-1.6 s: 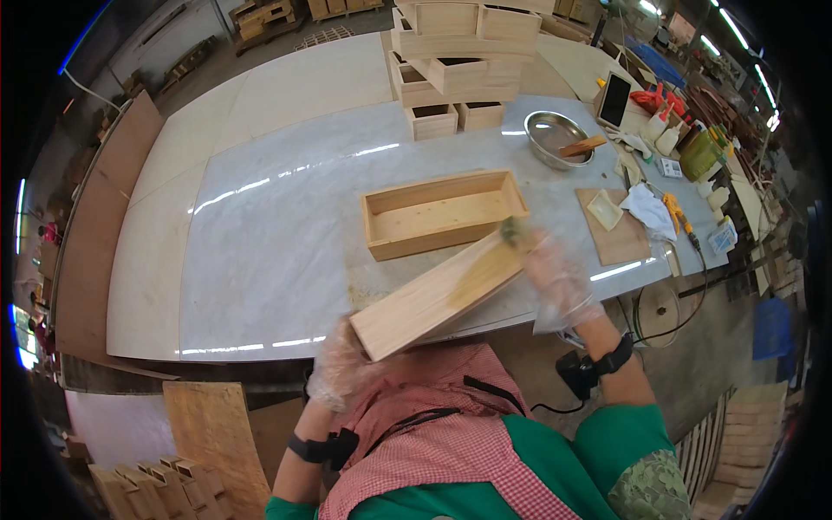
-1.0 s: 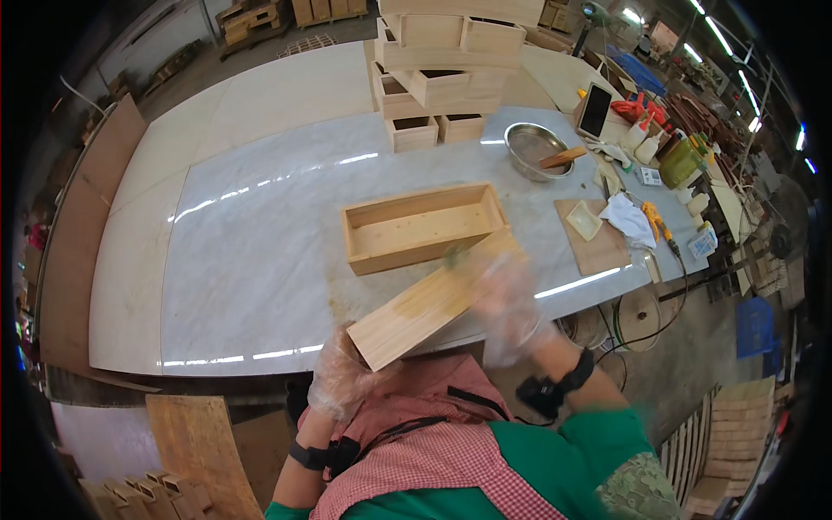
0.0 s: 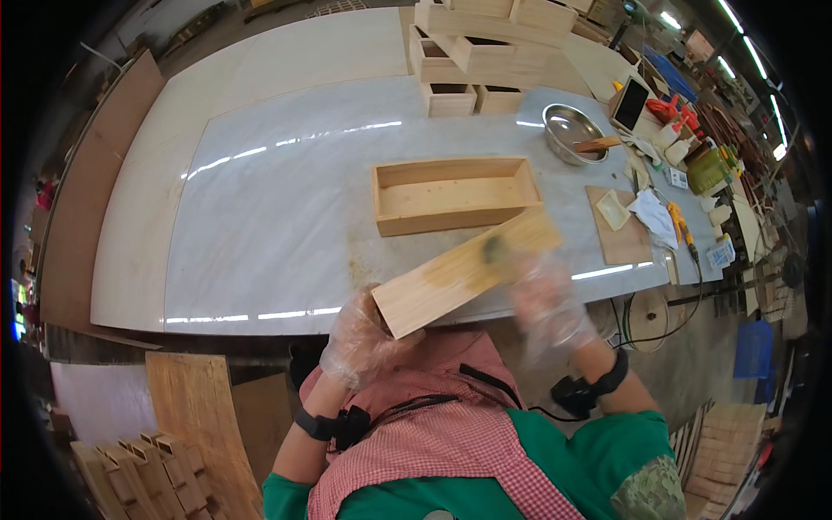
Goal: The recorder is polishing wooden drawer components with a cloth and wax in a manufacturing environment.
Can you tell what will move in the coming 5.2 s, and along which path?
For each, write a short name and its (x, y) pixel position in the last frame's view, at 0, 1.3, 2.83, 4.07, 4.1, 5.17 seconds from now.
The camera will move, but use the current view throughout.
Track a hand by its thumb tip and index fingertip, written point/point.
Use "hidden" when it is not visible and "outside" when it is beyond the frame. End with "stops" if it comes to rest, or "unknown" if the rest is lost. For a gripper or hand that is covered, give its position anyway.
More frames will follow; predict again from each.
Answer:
rectangular wooden drawer box: (465, 274) (469, 262) (457, 268) (460, 267) (461, 267) (397, 265)
green polishing cloth: (497, 252) (370, 299) (516, 237) (457, 298) (475, 289) (554, 196)
left hand: (421, 329)/(393, 291) (424, 333)/(401, 293) (417, 335)/(386, 296) (417, 335)/(390, 293) (416, 335)/(389, 293) (409, 335)/(351, 229)
right hand: (499, 289)/(499, 285) (397, 312)/(384, 293) (535, 252)/(531, 228) (460, 318)/(460, 303) (476, 309)/(476, 293) (538, 231)/(545, 192)

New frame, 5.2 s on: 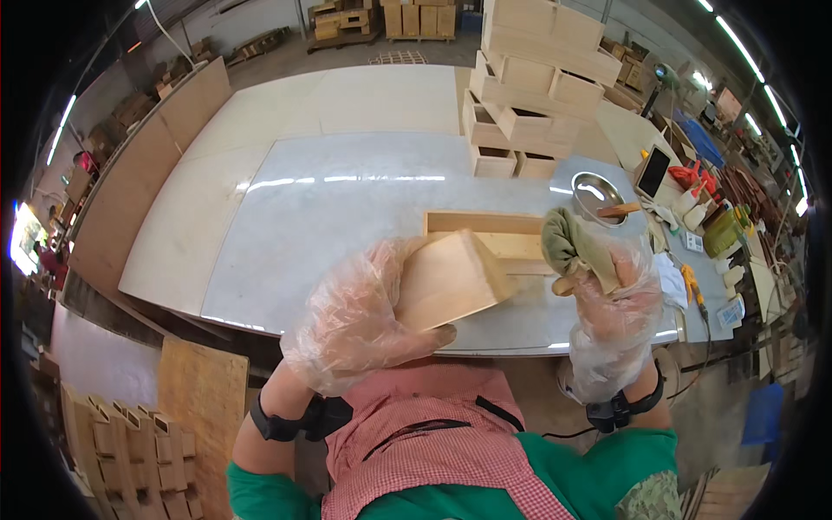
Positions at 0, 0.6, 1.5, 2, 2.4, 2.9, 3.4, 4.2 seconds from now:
rectangular wooden drawer box: (449, 281) (454, 234) (455, 208) (450, 221) (433, 237) (448, 223) (441, 230) (427, 235)
green polishing cloth: (572, 243) (409, 283) (399, 242) (401, 260) (432, 225) (398, 269) (463, 168) (454, 175)
left hand: (449, 337)/(416, 249) (454, 301)/(425, 239) (458, 298)/(436, 230) (445, 298)/(412, 240) (456, 287)/(423, 232) (436, 286)/(416, 242) (457, 283)/(420, 220) (443, 284)/(402, 224)
right hand: (558, 268)/(566, 240) (449, 281)/(450, 273) (433, 259)/(414, 235) (427, 287)/(426, 273) (464, 265)/(449, 232) (437, 295)/(429, 272) (489, 188)/(479, 170) (476, 203)/(464, 181)

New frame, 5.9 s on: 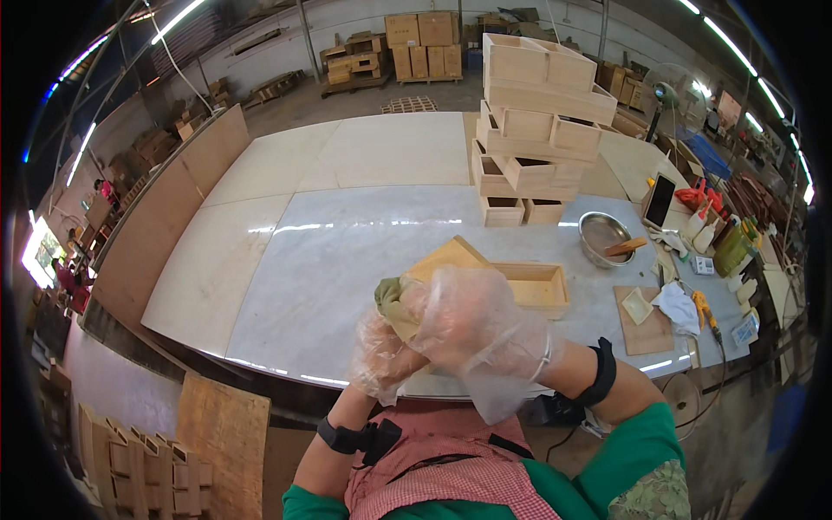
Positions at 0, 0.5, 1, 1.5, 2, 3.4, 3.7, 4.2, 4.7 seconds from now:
rectangular wooden drawer box: (445, 264) (405, 302) (470, 349) (486, 356) (491, 366) (510, 354) (513, 354) (502, 357) (506, 356)
green polishing cloth: (395, 302) (531, 275) (547, 335) (535, 335) (537, 329) (432, 334) (444, 355) (506, 372) (488, 381)
left hand: (447, 348)/(421, 290) (416, 326)/(380, 291) (422, 366)/(430, 366) (424, 395)/(401, 334) (455, 412)/(433, 347) (456, 406)/(435, 342) stops
right hand: (432, 328)/(424, 312) (526, 289)/(533, 273) (546, 355)/(546, 343) (539, 370)/(533, 353) (530, 357)/(530, 354) (456, 361)/(452, 352) (462, 373)/(464, 365) (511, 382)/(517, 383) (496, 389)/(501, 381)

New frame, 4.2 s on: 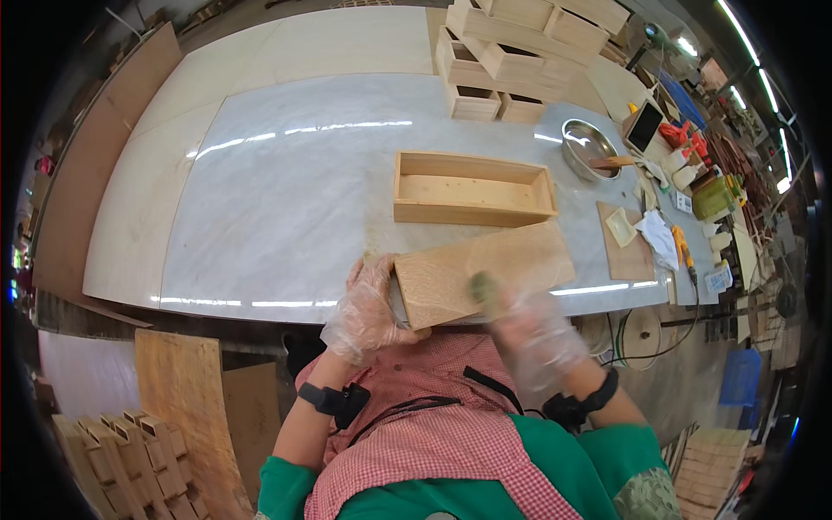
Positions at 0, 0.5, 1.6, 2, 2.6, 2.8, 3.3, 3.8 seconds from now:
green polishing cloth: (485, 291) (468, 304) (455, 291) (545, 238) (551, 272) (553, 223) (565, 254) (569, 243)
left hand: (428, 332)/(403, 259) (425, 330)/(404, 257) (431, 331)/(411, 266) (424, 333)/(403, 266) (424, 336)/(400, 267) (429, 335)/(404, 270) (423, 331)/(400, 271) (410, 341)/(377, 265)
right hand: (493, 304)/(497, 304) (477, 313)/(482, 303) (476, 314)/(476, 303) (523, 269)/(528, 260) (555, 288)/(560, 285) (557, 252)/(556, 244) (567, 274)/(570, 268) (561, 271)/(560, 256)

